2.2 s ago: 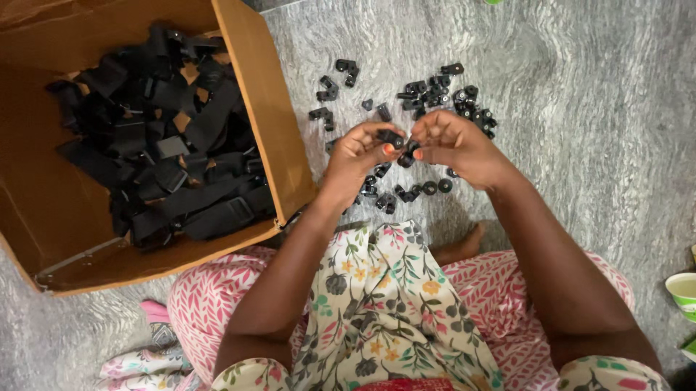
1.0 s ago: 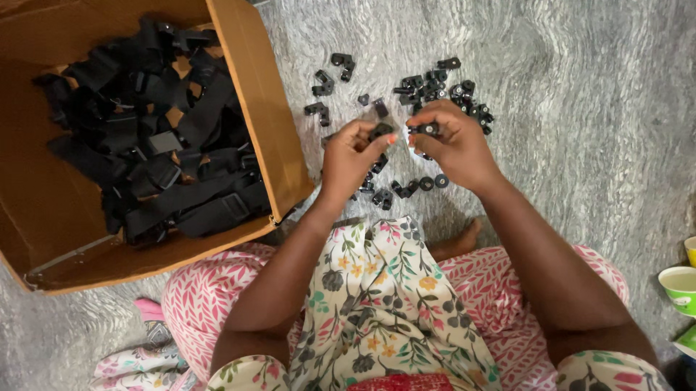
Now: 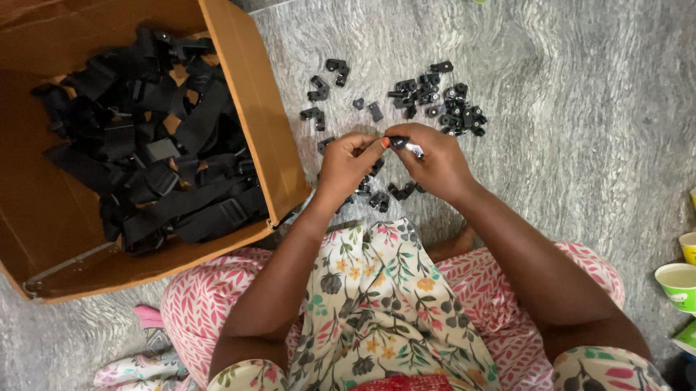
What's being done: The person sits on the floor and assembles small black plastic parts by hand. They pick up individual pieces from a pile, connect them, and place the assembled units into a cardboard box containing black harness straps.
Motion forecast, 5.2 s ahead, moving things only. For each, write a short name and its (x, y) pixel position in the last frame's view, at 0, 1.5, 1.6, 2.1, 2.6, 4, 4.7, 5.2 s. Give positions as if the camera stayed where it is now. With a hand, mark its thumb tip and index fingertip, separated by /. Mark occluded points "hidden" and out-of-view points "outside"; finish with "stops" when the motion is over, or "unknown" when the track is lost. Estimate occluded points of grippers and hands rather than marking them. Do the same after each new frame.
black plastic mount connector: (378, 143) (340, 107) (338, 105) (360, 103) (174, 92) hidden hidden hidden
black plastic thumb screw: (398, 142) (357, 99) (354, 96) (371, 101) (201, 98) hidden hidden hidden
black plastic mount with screw: hidden hidden hidden hidden hidden hidden (346, 145) (330, 134)
left hand: (385, 144)/(384, 146) (347, 113)/(343, 125) (345, 111)/(341, 123) (354, 111)/(355, 107) (179, 119)/(155, 100) (179, 143)/(173, 146) (357, 153)/(343, 139) (355, 155)/(346, 138)
right hand: (397, 150)/(392, 132) (420, 106)/(422, 90) (419, 103)/(422, 94) (382, 140)/(385, 128) (370, 132)/(370, 123) (336, 118)/(334, 112) (367, 133)/(367, 117) (367, 117)/(371, 106)

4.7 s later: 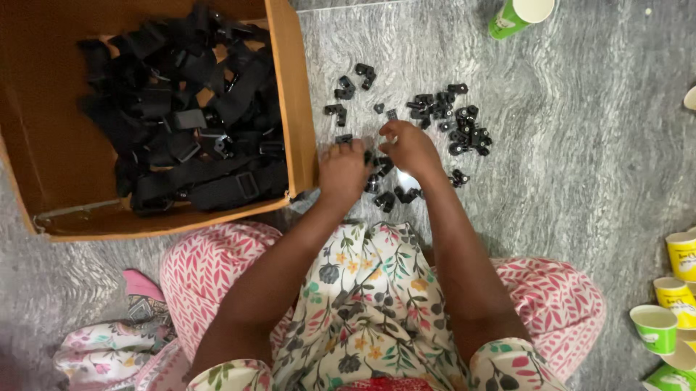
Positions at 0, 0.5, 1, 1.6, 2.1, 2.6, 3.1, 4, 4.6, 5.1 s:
black plastic mount with screw: (359, 159) (346, 145) (341, 167) (287, 145) (255, 131) hidden hidden hidden hidden hidden
black plastic mount with screw: hidden hidden hidden hidden hidden hidden (395, 162) (384, 158) (324, 153) hidden
left hand: (367, 167)/(356, 152) (366, 169)/(361, 151) (343, 182)/(327, 155) (257, 150)/(255, 131) (254, 145)/(244, 121) (249, 151)/(238, 134) (390, 174)/(390, 163) (386, 184)/(384, 143) (322, 172)/(310, 141) (244, 167)/(236, 138)
right hand: (381, 150)/(383, 136) (384, 135)/(389, 126) (372, 140)/(371, 132) (371, 151)/(369, 144) (391, 140)/(390, 133) (411, 129)/(410, 123) (398, 165)/(395, 150) (391, 170)/(391, 144) (375, 172)/(382, 141) (363, 173)/(371, 150)

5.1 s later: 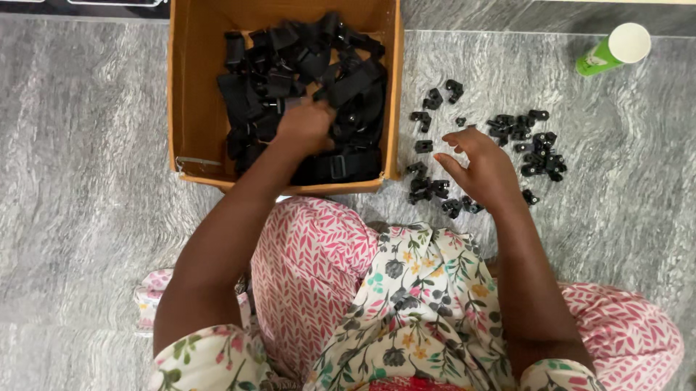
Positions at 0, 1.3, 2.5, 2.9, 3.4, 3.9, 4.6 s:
black plastic mount with screw: hidden hidden (414, 137) (301, 122) hidden hidden hidden
left hand: (328, 148)/(328, 123) (434, 149)/(432, 124) (405, 153)/(411, 127) (295, 131)/(295, 111) (298, 135)/(295, 123) (393, 143)/(391, 136) (412, 152)/(414, 137)
right hand: (437, 158)/(446, 141) (412, 163)/(415, 146) (424, 158)/(435, 115) (422, 153)/(432, 117) (418, 156)/(423, 125) (428, 163)/(417, 149) (416, 171)/(414, 164)

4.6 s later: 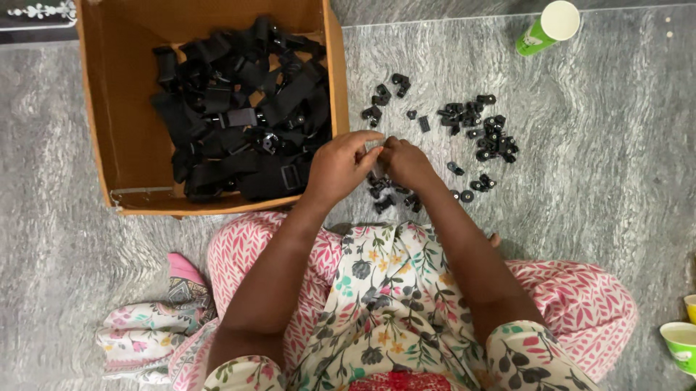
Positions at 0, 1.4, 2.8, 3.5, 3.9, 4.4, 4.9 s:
black plastic mount with screw: (381, 168) (398, 147) (389, 147) (263, 128) (269, 131) hidden hidden
left hand: (378, 151)/(378, 136) (396, 172)/(393, 130) (375, 148)/(378, 140) (253, 125)/(255, 122) (260, 138)/(265, 136) (401, 184)/(409, 176) (377, 186)/(392, 170)
right hand: (386, 165)/(383, 158) (400, 143)/(407, 125) (400, 143)/(395, 123) (384, 139)/(374, 138) (390, 138)/(380, 137) (403, 165)/(409, 158) (408, 168)/(409, 152)

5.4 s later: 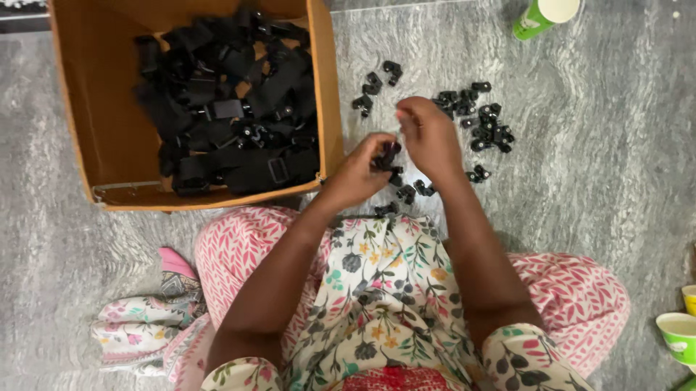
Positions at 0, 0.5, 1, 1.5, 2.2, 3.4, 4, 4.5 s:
black plastic mount with screw: (384, 156) (257, 117) (276, 119) hidden hidden hidden hidden hidden
black plastic mount with screw: (396, 177) hidden hidden hidden hidden (382, 176) (262, 115) (300, 131)
left hand: (388, 176)/(390, 140) (272, 131)/(260, 105) (282, 129)/(272, 114) (382, 168)/(388, 148) (389, 168)/(390, 147) (381, 178)/(390, 158) (283, 120)/(272, 97) (308, 140)/(304, 123)
right hand: (401, 117)/(402, 111) (327, 189)/(319, 164) (328, 189)/(321, 169) (394, 170)/(396, 156) (378, 174)/(383, 165) (387, 198)/(390, 168) (396, 157)/(399, 133) (379, 160)/(379, 139)

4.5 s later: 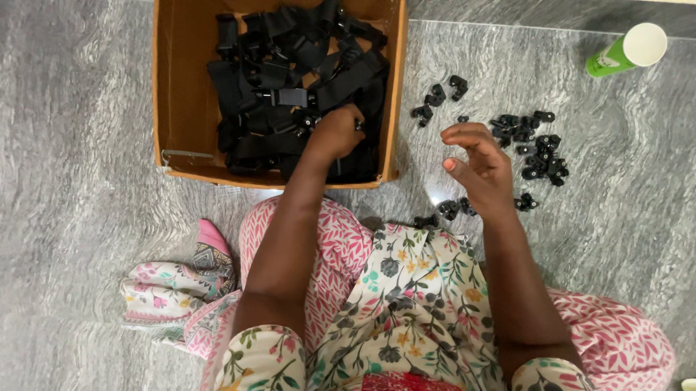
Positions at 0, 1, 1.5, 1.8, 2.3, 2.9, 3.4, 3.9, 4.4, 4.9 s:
black plastic mount with screw: (448, 210) (448, 210) (448, 210) (447, 201) (445, 190) (467, 168) (340, 105) (357, 126) hidden hidden
black plastic mount with screw: (425, 222) (428, 217) (421, 212) (430, 185) (426, 180) stops
left hand: (362, 136)/(361, 119) (426, 215)/(429, 212) (415, 201)/(416, 192) (412, 189)/(414, 175) (422, 182)/(419, 172) (442, 161)/(447, 151) (344, 102)/(343, 82) (348, 137)/(351, 119) (391, 124)/(388, 109) (426, 189)/(426, 168)
right hand: (445, 162)/(448, 143) (453, 187)/(462, 169) (455, 203)/(446, 192) (453, 209)/(439, 199) (445, 198)/(439, 186) (448, 184)/(452, 159) (439, 169)/(454, 141) (432, 164)/(445, 142) (459, 176)/(461, 162) (461, 202)/(475, 191)

